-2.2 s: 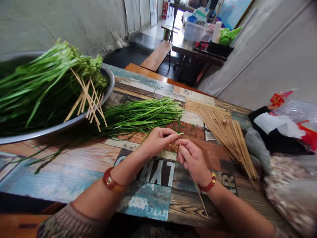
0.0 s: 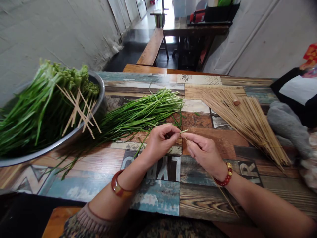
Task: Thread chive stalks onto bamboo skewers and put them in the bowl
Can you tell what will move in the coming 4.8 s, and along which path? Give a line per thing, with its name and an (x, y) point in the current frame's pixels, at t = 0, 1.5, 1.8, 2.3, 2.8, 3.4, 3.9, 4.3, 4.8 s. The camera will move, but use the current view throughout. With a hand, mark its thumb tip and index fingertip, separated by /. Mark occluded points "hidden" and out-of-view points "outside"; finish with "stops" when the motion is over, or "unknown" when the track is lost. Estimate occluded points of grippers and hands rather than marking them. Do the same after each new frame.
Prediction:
bamboo skewer: (210, 175) (214, 174) (214, 173) (210, 173) (211, 177) (215, 182) (213, 180) stops
green chive stalk: (150, 135) (152, 134) (152, 134) (150, 133) (148, 137) (158, 146) (163, 146) (169, 147) (170, 147)
green chive stalk: hidden hidden hidden hidden hidden hidden (141, 129) (152, 138) (153, 140)
left hand: (180, 134)/(181, 137) (181, 136)/(181, 139) (182, 137)/(183, 139) (179, 134)/(180, 137) (179, 139)/(181, 143) (147, 122)/(147, 122) (164, 126)/(163, 128) (180, 134)/(178, 137) (182, 135)/(177, 140)
right hand: (187, 142)/(178, 136) (189, 141)/(181, 139) (187, 140)/(182, 141) (186, 139)/(184, 137) (185, 142)/(183, 134) (184, 142)/(182, 138) stops

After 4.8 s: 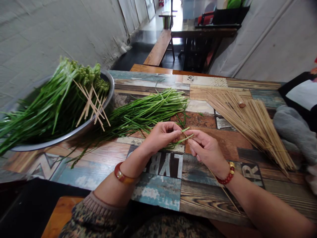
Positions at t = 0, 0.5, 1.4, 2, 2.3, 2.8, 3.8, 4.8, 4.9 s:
bamboo skewer: (213, 175) (214, 176) (212, 177) (211, 175) (212, 174) (215, 179) (216, 182) (212, 176) (213, 176)
green chive stalk: (173, 144) (173, 144) (174, 145) (173, 143) (173, 141) (166, 142) (163, 147) (174, 145) (175, 145)
green chive stalk: (158, 136) (158, 135) (158, 138) (161, 137) (160, 135) (159, 138) (159, 142) hidden hidden
left hand: (185, 133)/(181, 137) (185, 133)/(181, 138) (186, 137)/(180, 141) (187, 140)/(186, 142) (184, 140)/(179, 146) (184, 141)/(182, 142) (156, 120)/(156, 123) (184, 133)/(183, 136) (185, 133)/(184, 137)
right hand: (188, 140)/(184, 135) (188, 140)/(184, 136) (187, 142)/(185, 128) (189, 139)/(188, 131) (188, 138)/(188, 134) (186, 139)/(188, 139) (185, 140)/(183, 137) stops

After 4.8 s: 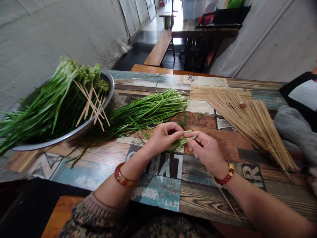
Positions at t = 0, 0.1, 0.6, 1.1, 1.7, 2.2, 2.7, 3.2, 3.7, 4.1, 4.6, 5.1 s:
bamboo skewer: (212, 177) (213, 177) (213, 177) (213, 177) (213, 177) (213, 179) (214, 178) (208, 169) (207, 171) (207, 174) (211, 183) (212, 184)
green chive stalk: (174, 145) (175, 145) (175, 145) (176, 145) (176, 145) (177, 144) (175, 140) (171, 133) (171, 135) (171, 136) (166, 143) (166, 144)
left hand: (184, 133)/(183, 136) (185, 134)/(184, 137) (185, 134)/(185, 136) (184, 134)/(185, 137) (184, 135)/(185, 136) (184, 135)/(185, 139) (188, 138)/(190, 139) (184, 133)/(183, 138) (185, 134)/(182, 144) (184, 135)/(184, 142) (158, 114)/(161, 113) (164, 120)/(166, 116)
right hand: (187, 139)/(184, 137) (187, 139)/(185, 138) (188, 139)/(185, 138) (187, 138)/(185, 138) (188, 139)/(188, 131) (188, 138)/(190, 133) (189, 136)/(192, 134) (187, 139)/(187, 143) (188, 139)/(188, 146) (187, 138)/(186, 135) stops

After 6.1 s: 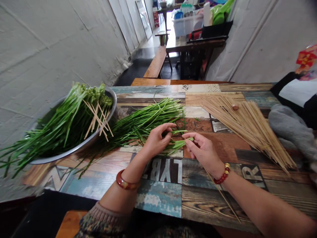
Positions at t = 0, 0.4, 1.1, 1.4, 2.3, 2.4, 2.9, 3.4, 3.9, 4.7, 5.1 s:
bamboo skewer: (214, 181) (210, 177) (209, 179) (209, 179) (209, 180) (209, 180) (209, 181) (209, 182) (208, 183) (202, 171) (201, 172)
green chive stalk: (172, 147) (173, 149) (173, 149) (173, 150) (173, 150) (173, 151) (174, 151) (175, 150) (173, 151) (164, 140) (167, 143)
green chive stalk: (156, 134) (160, 141) (158, 141) (158, 141) (157, 142) (157, 142) (157, 143) (158, 143) (159, 144) hidden hidden
left hand: (171, 133)/(176, 128) (181, 139)/(184, 139) (180, 136)/(180, 140) (181, 137)/(182, 142) (182, 138)/(182, 142) (182, 138)/(182, 142) (182, 139)/(182, 144) (182, 140)/(182, 144) (184, 142)/(183, 148) (179, 135)/(179, 141) (181, 135)/(176, 148)
right hand: (185, 140)/(183, 138) (185, 141)/(183, 138) (184, 142)/(183, 140) (184, 142)/(183, 141) (184, 143)/(184, 142) (184, 143)/(185, 141) (184, 144)/(184, 136) (184, 143)/(185, 137) (183, 143)/(187, 142) (183, 148)/(180, 152) (184, 145)/(179, 151)

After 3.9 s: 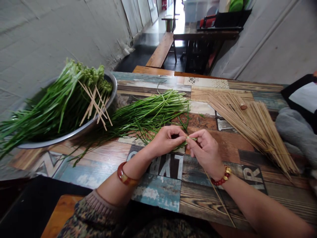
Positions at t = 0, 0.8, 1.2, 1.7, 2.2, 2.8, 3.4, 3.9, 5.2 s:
bamboo skewer: (211, 182) (205, 170) (204, 170) (205, 173) (210, 174) (218, 175) (222, 179) (221, 184) (217, 178)
green chive stalk: (176, 146) (167, 134) (170, 138) (171, 141) (179, 134) (175, 140) (175, 147) (167, 159) (167, 158)
left hand: (189, 138)/(187, 144) (184, 131)/(183, 137) (187, 130)/(179, 143) (188, 128)/(182, 135) (186, 144)/(183, 136) (142, 143)/(143, 132) (157, 138)/(164, 134) (140, 155)/(141, 150) (183, 104)/(180, 105)
right hand: (187, 139)/(190, 138) (187, 144)/(183, 148) (189, 141)/(182, 147) (187, 141)/(183, 147) (198, 134)/(192, 142) (198, 138)/(199, 143) (197, 135)/(196, 144) (189, 139)/(187, 140) (190, 138)/(187, 139)

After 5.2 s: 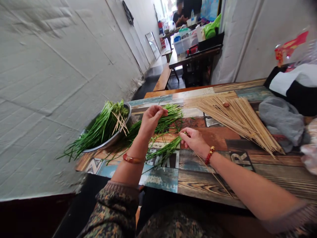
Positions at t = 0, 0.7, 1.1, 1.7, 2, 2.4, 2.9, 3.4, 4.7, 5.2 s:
bamboo skewer: (205, 163) (206, 167) (205, 167) (200, 163) (196, 165) (196, 166) (196, 166) (195, 163) (186, 158) (185, 156)
green chive stalk: (144, 127) (122, 134) (127, 138) (149, 134) (146, 135) (143, 146) (143, 147) (147, 147) (150, 138) (151, 137)
left hand: (165, 111)/(164, 113) (141, 113)/(140, 114) (148, 121)/(147, 121) (170, 124)/(169, 125) (165, 128)/(166, 127) (165, 136)/(166, 132) (166, 135)/(166, 134) (170, 135)/(171, 136) (170, 133)/(170, 134) (168, 131)/(170, 134)
right hand: (180, 134)/(179, 136) (181, 134)/(181, 135) (180, 135)/(181, 136) (178, 134)/(177, 135) (173, 135)/(172, 136) (173, 135)/(174, 137) (173, 136)/(173, 137) (172, 136)/(171, 136) (171, 134)/(171, 133) (172, 134)/(173, 134)

